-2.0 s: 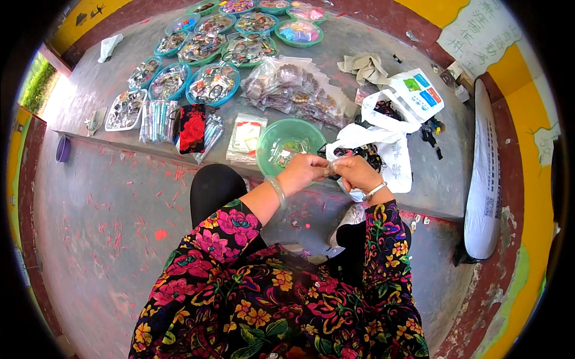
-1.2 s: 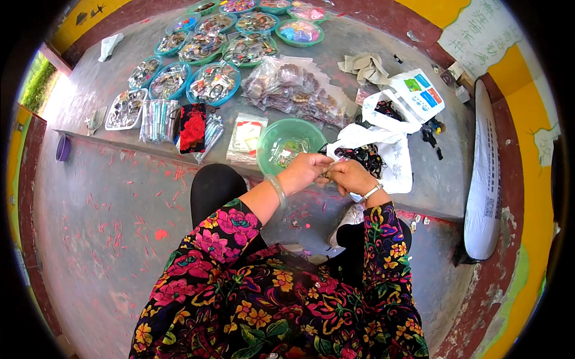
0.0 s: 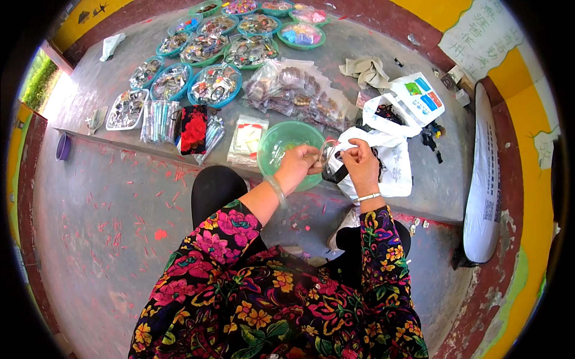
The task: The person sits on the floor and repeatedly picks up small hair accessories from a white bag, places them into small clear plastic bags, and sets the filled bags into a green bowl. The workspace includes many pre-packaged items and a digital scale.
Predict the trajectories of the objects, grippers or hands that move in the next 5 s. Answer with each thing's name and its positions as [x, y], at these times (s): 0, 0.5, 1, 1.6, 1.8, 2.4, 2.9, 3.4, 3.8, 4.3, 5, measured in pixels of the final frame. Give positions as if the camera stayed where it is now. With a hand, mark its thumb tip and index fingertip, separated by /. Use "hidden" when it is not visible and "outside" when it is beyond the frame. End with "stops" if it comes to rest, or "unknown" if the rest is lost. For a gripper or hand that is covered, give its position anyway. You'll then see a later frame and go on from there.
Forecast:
red adhesive backing strip: [331, 141] [336, 142] [336, 141] [327, 144] [327, 144] [327, 151] [326, 152] [329, 151] [335, 155] [331, 151] [325, 144]
left hand: [316, 156]/[321, 153] [319, 155]/[324, 155] [317, 152]/[320, 153] [322, 154]/[326, 157] [321, 154]/[325, 157] [326, 160]/[332, 155] [326, 159]/[332, 156] [325, 161]/[333, 155] [327, 166]/[333, 159] [324, 159]/[331, 154] [319, 151]/[326, 148]
right hand: [342, 153]/[349, 141] [337, 152]/[332, 154] [342, 151]/[337, 152] [336, 155]/[331, 156] [338, 154]/[337, 149] [338, 157]/[334, 148] [338, 157]/[333, 149] [334, 163]/[331, 155] [332, 172]/[328, 166] [329, 165]/[329, 160] [338, 158]/[340, 144]

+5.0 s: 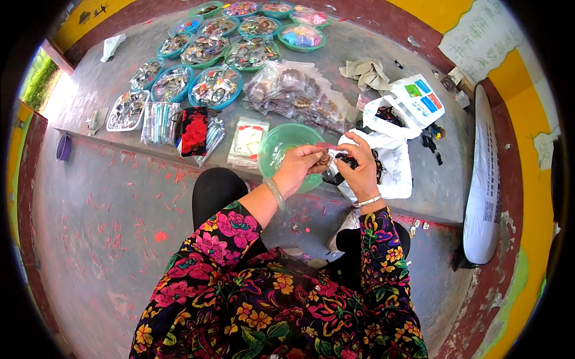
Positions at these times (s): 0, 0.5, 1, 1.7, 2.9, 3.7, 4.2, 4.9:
small clear plastic bag with accessory: [324, 158] [326, 160] [328, 163] [329, 161] [325, 162] [324, 171] stops
left hand: [320, 153]/[327, 150] [322, 155]/[329, 153] [325, 160]/[331, 159] [322, 155]/[330, 155] [323, 161]/[331, 162] [324, 169]/[328, 166] [326, 163]/[331, 163] [325, 167]/[328, 164]
right hand: [339, 161]/[341, 147] [336, 162]/[337, 153] [333, 167]/[336, 161] [334, 159]/[338, 159] [333, 160]/[333, 155] [331, 164]/[333, 163] stops

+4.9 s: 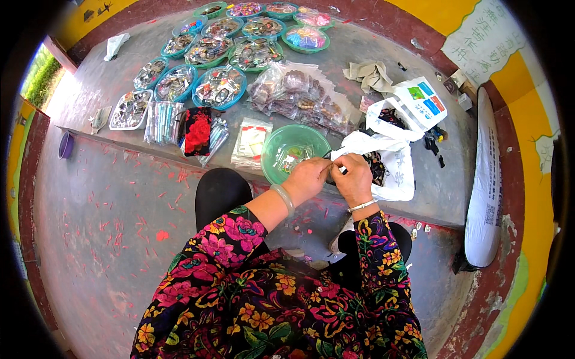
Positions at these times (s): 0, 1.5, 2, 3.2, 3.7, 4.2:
small clear plastic bag with accessory: [329, 171] [309, 161] [304, 165] stops
left hand: [328, 169]/[331, 166] [307, 146]/[314, 149] [305, 146]/[311, 150] [304, 148]/[311, 151] stops
right hand: [337, 166]/[339, 164] [346, 183]/[347, 182] [312, 234]/[313, 230] [311, 223]/[305, 214] [308, 237]/[303, 228] [315, 218]/[311, 206]

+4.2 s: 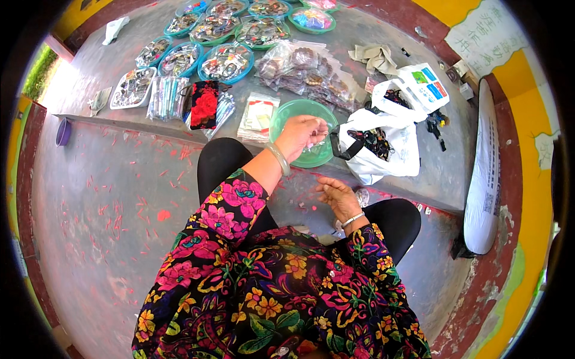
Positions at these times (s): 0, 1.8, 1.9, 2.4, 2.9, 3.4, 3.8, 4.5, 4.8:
small clear plastic bag with accessory: [316, 138] [318, 141] [319, 140] [322, 139] [323, 143] [333, 142] [342, 149] [341, 158] [341, 159]
left hand: [319, 121]/[324, 125] [322, 126]/[327, 131] [321, 127]/[327, 132] [323, 127]/[328, 133] [326, 131]/[330, 135] [326, 127]/[333, 131] [339, 140]/[343, 143] stops
right hand: [325, 190]/[320, 178] [437, 218]/[432, 216] [438, 217]/[433, 215] [443, 163]/[429, 154] [424, 179]/[425, 175] [347, 150]/[347, 141] [351, 147]/[349, 145] [350, 152]/[347, 143] [351, 155]/[346, 147]

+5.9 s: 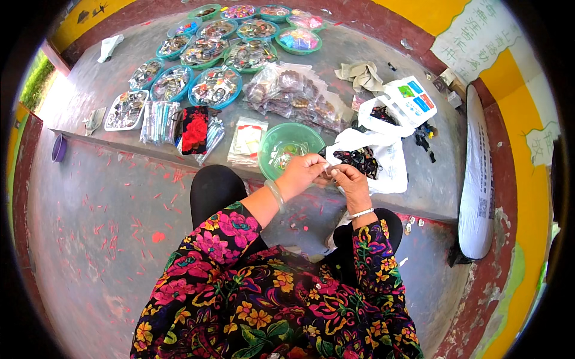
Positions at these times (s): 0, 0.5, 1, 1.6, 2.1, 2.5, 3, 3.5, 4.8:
small clear plastic bag with accessory: [326, 175] [328, 176] [325, 180] [337, 174] [340, 165] [336, 160] [298, 154] stops
left hand: [325, 164]/[328, 167] [324, 161]/[329, 168] [326, 171]/[323, 176] [326, 169]/[326, 171] [320, 164]/[320, 165] [313, 155]/[314, 157] [293, 138]/[295, 138] [267, 147]/[268, 147] [246, 148]/[245, 153]
right hand: [335, 173]/[333, 167] [339, 170]/[336, 170] [332, 176]/[330, 174] [355, 168]/[354, 169] [355, 167]/[354, 168] [356, 164]/[353, 162] [362, 164]/[353, 163] [356, 167]/[348, 167] [343, 170]/[335, 174]

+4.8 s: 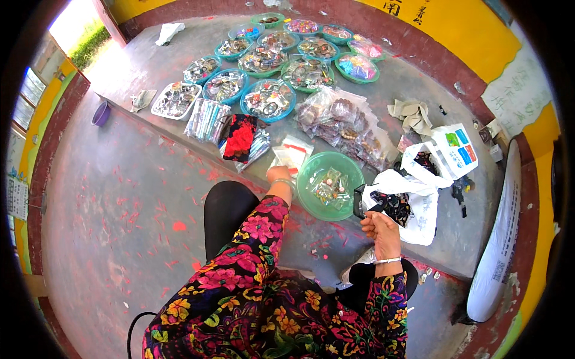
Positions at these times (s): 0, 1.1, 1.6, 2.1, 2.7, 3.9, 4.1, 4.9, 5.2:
clear plastic bag with red strip: [291, 156] [355, 243] [357, 238] [355, 239] [367, 235] [378, 217] [376, 207] [380, 223] [377, 225]
small cream paper card: hidden [349, 240] [349, 237] [348, 237] [358, 234] [286, 156] [284, 158] [297, 167] [297, 167]
left hand: [287, 166]/[285, 170] [352, 218]/[354, 218] [351, 213]/[355, 213] [351, 214]/[354, 216] [356, 238]/[364, 219] [294, 163]/[292, 157] [291, 165]/[288, 159] [358, 201]/[356, 205] [347, 208]/[350, 207]
right hand: [376, 214]/[368, 215] [364, 215]/[365, 217] [368, 214]/[368, 214] [367, 215]/[365, 214] [377, 214]/[373, 215] [395, 214]/[390, 216] [394, 217]/[388, 219] [385, 214]/[381, 215] [381, 217]/[379, 217]

